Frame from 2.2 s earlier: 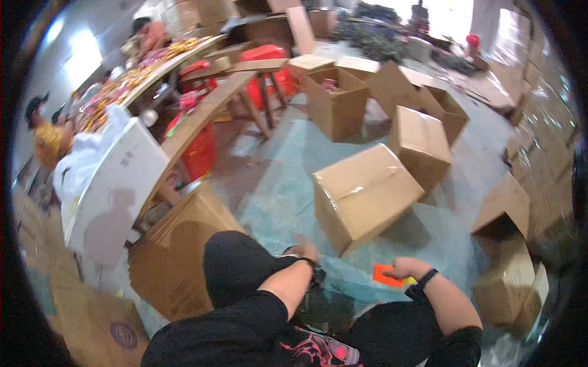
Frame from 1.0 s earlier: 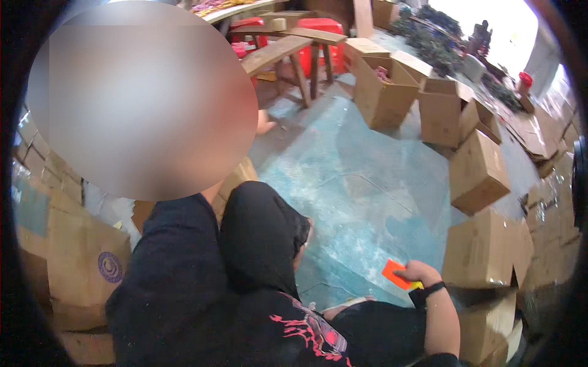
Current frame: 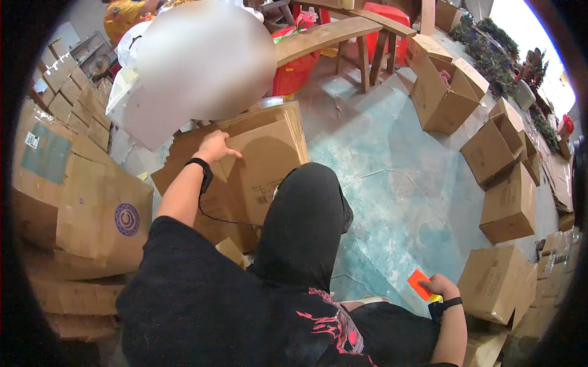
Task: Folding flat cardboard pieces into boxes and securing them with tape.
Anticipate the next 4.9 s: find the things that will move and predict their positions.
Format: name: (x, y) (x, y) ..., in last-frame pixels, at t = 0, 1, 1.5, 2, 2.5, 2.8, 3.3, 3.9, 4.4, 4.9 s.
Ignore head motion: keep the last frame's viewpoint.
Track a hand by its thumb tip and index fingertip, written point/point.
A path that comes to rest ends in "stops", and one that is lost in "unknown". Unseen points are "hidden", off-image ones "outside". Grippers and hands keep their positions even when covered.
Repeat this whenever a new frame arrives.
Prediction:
orange tape dispenser: (422, 285) (425, 290) (497, 269) (493, 248) (494, 247) (480, 261) (505, 271) (448, 250) (452, 243) (447, 254)
brown cardboard box: (234, 179) (420, 207) (435, 207) (422, 243) (426, 228) (421, 228) (433, 232) (438, 251) (440, 254) (443, 254)
left hand: (236, 155)/(222, 139) (453, 213)/(451, 196) (429, 186)/(430, 170) (439, 238)/(434, 226) (452, 209)/(443, 195) (432, 180)/(420, 165) (436, 180)/(421, 175) (451, 213)/(437, 216) (440, 243)/(435, 235) (415, 269)/(443, 229)
right hand: (420, 282)/(429, 288) (423, 285)/(431, 290) (496, 267)/(493, 280) (488, 253)/(502, 256) (463, 252)/(496, 251) (458, 274)/(490, 265) (488, 268)/(501, 271) (431, 265)/(457, 251) (441, 252)/(451, 244) (465, 251)/(456, 249)

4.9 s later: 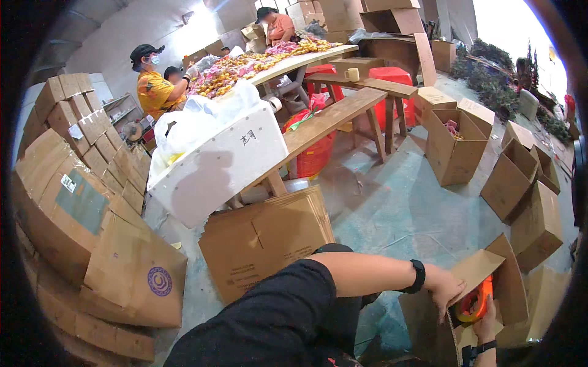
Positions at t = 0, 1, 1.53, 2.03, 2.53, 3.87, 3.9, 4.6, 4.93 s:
orange tape dispenser: (473, 301) (514, 306) (508, 299) (489, 299) (511, 301) (482, 303) (482, 306) (480, 310) (486, 348)
left hand: (437, 323)/(465, 280) (451, 316)/(446, 317) (464, 291)/(456, 256) (465, 265)/(454, 262) (466, 264)/(456, 260) (473, 259)/(469, 265) (471, 255)/(467, 261) (468, 261)/(449, 266) (469, 264)/(451, 261)
right hand: (491, 294)/(482, 294) (520, 306)/(520, 303) (508, 304)/(515, 298) (479, 309)/(491, 305) (509, 306)/(512, 305) (484, 301)/(479, 306) (485, 303)/(479, 310) (485, 297)/(482, 307) (493, 344)/(489, 357)

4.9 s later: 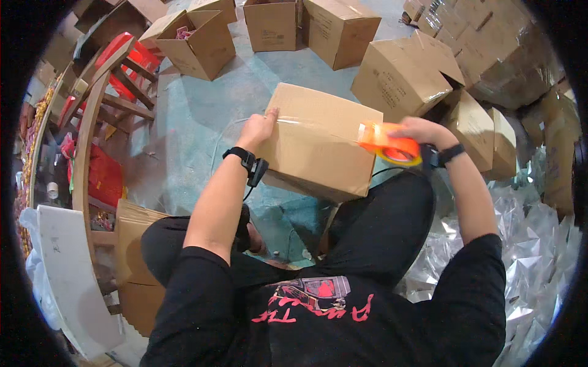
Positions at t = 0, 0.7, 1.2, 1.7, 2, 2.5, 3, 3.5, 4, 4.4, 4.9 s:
orange tape dispenser: (390, 144) (405, 158) (376, 144) (341, 93) (330, 136) (345, 139) (355, 154) (331, 162) (317, 155) (343, 93) (340, 93)
brown cardboard box: (320, 142) (321, 142) (301, 135) (292, 98) (297, 94) (297, 94) (297, 94) (312, 87) (280, 101) (296, 139) (284, 114)
left hand: (281, 107)/(266, 122) (279, 107)/(268, 123) (256, 103)/(245, 117) (282, 123)/(296, 136) (301, 110)/(316, 122) (251, 88)/(255, 95) (254, 98)/(249, 102) (313, 119)/(276, 107) (230, 102)/(229, 99) (251, 94)/(243, 93) (289, 149)/(294, 122)
right hand: (391, 136)/(404, 146) (401, 155)/(413, 161) (364, 141)/(376, 138) (347, 90)/(350, 99) (333, 132)/(341, 140) (343, 130)/(353, 147) (346, 131)/(348, 146) (314, 158)/(321, 160) (329, 155)/(329, 156) (349, 84)/(343, 97) (345, 88)/(343, 98)

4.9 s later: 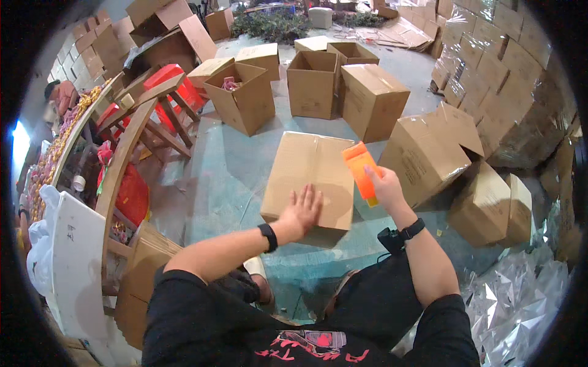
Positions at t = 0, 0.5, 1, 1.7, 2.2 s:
orange tape dispenser: (363, 172) (317, 231) (369, 250) (337, 248) (313, 236)
brown cardboard box: (311, 186) (298, 190) (298, 190) (300, 183) (276, 181)
left hand: (311, 218)/(319, 194) (290, 210)/(301, 217) (231, 186)/(232, 190) (263, 178)/(252, 188) (286, 232)/(275, 222)
right hand: (367, 169)/(365, 177) (327, 238)/(321, 234) (367, 246)/(379, 251) (318, 234)/(327, 245) (306, 232)/(320, 231)

